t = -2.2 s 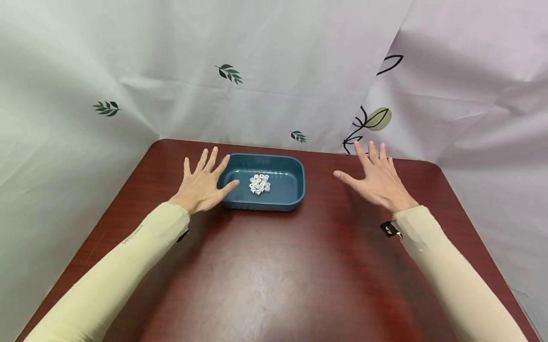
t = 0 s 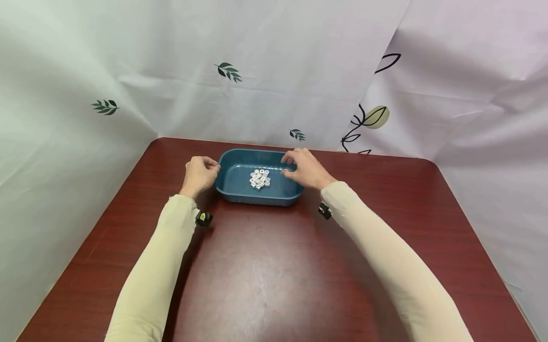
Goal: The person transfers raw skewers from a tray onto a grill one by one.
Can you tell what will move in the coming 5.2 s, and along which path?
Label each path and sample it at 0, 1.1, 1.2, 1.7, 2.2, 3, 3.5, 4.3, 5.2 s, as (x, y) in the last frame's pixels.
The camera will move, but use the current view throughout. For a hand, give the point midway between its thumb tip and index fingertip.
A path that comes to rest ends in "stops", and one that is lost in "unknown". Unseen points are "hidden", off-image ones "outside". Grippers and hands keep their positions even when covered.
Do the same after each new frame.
small white die: hidden (267, 181) (267, 181) (267, 181) (268, 179) (269, 177) (272, 176) (279, 174) (291, 171)
right hand: (278, 168) (266, 176) (265, 177) (264, 180) (264, 180) (265, 180) (268, 178) (276, 176) (289, 175)

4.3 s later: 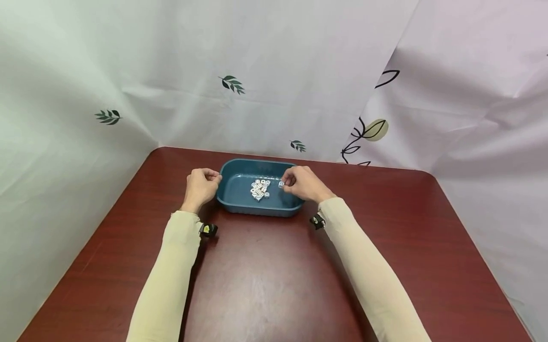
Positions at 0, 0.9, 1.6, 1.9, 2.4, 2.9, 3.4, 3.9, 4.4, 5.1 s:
small white die: (281, 184) (293, 181) (303, 177) (310, 177) (314, 184) (314, 189) stops
right hand: (278, 186) (291, 185) (302, 182) (308, 182) (313, 187) (313, 192) (312, 195) (314, 193) (312, 183) (284, 181)

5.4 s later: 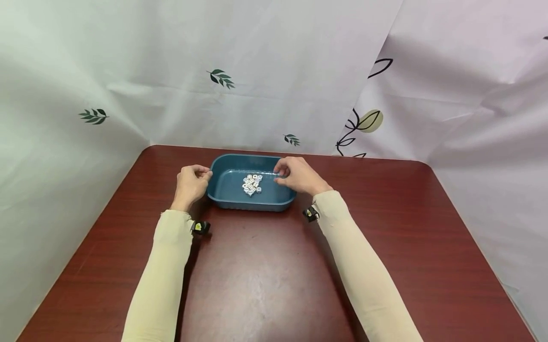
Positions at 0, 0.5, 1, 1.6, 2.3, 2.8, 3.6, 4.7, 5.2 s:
small white die: (259, 189) (259, 189) (259, 189) (259, 190) (263, 188) (268, 183) (283, 178) (304, 178) (314, 181)
right hand: (270, 177) (259, 185) (254, 190) (254, 192) (257, 190) (264, 186) (280, 181) (302, 182) (313, 184)

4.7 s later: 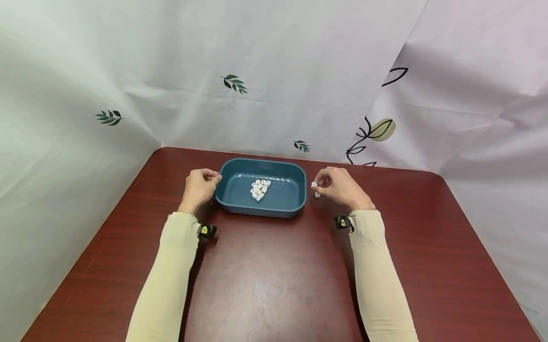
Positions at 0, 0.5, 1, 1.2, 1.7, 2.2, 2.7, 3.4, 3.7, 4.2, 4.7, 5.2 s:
small white die: (314, 184) (324, 188) (325, 192) (324, 194) stops
right hand: (312, 189) (323, 191) (324, 196) (324, 198) (321, 198) (320, 198) (319, 187) (287, 176) (275, 173) (262, 173) (264, 182) (265, 182)

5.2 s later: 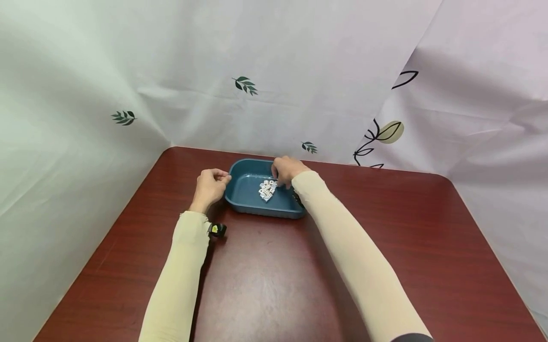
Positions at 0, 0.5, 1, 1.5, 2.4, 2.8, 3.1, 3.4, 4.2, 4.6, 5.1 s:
small white die: (276, 183) (276, 183) (277, 177) (283, 174) (315, 182) (328, 185) (331, 186) (335, 187) (336, 194) stops
right hand: (273, 183) (274, 186) (275, 179) (282, 176) (316, 187) (329, 189) (333, 190) (336, 191) (336, 198) stops

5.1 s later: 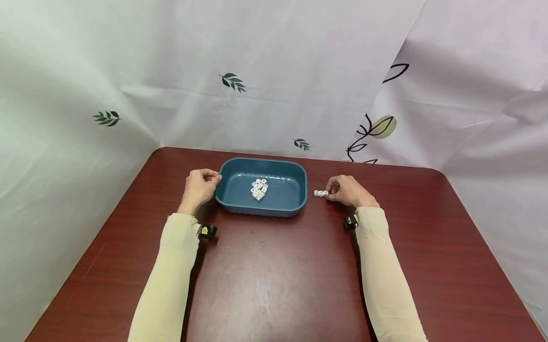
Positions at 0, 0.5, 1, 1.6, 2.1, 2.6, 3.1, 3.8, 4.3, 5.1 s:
small white die: (265, 186) (265, 186) (265, 186) (265, 186) (265, 186) (266, 188) (267, 188) (273, 185) (282, 184) (303, 184)
right hand: (326, 196) (324, 181) (299, 179) (270, 180) (263, 186) (263, 189) (263, 190) (268, 185) (278, 186) (301, 187)

